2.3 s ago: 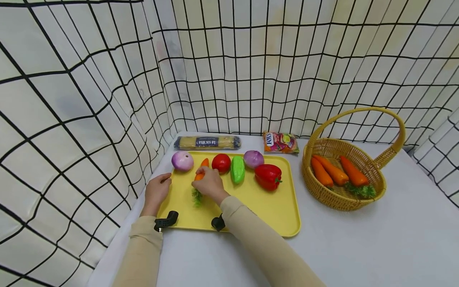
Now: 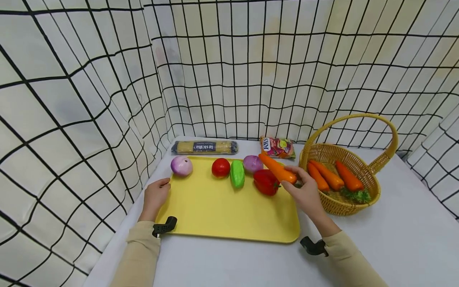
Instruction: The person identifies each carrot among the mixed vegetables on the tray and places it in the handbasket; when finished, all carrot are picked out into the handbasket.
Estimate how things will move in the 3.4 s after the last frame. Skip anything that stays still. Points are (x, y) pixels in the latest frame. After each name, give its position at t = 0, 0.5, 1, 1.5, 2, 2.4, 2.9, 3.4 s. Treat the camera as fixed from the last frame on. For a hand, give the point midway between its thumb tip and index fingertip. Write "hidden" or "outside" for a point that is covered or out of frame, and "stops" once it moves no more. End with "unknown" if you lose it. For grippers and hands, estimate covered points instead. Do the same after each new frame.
orange carrot with green leaves: (278, 169) (300, 170) (326, 169) (344, 170) (347, 170) (347, 171) (346, 173) (343, 172)
right hand: (274, 174) (299, 172) (332, 169) (347, 169) stops

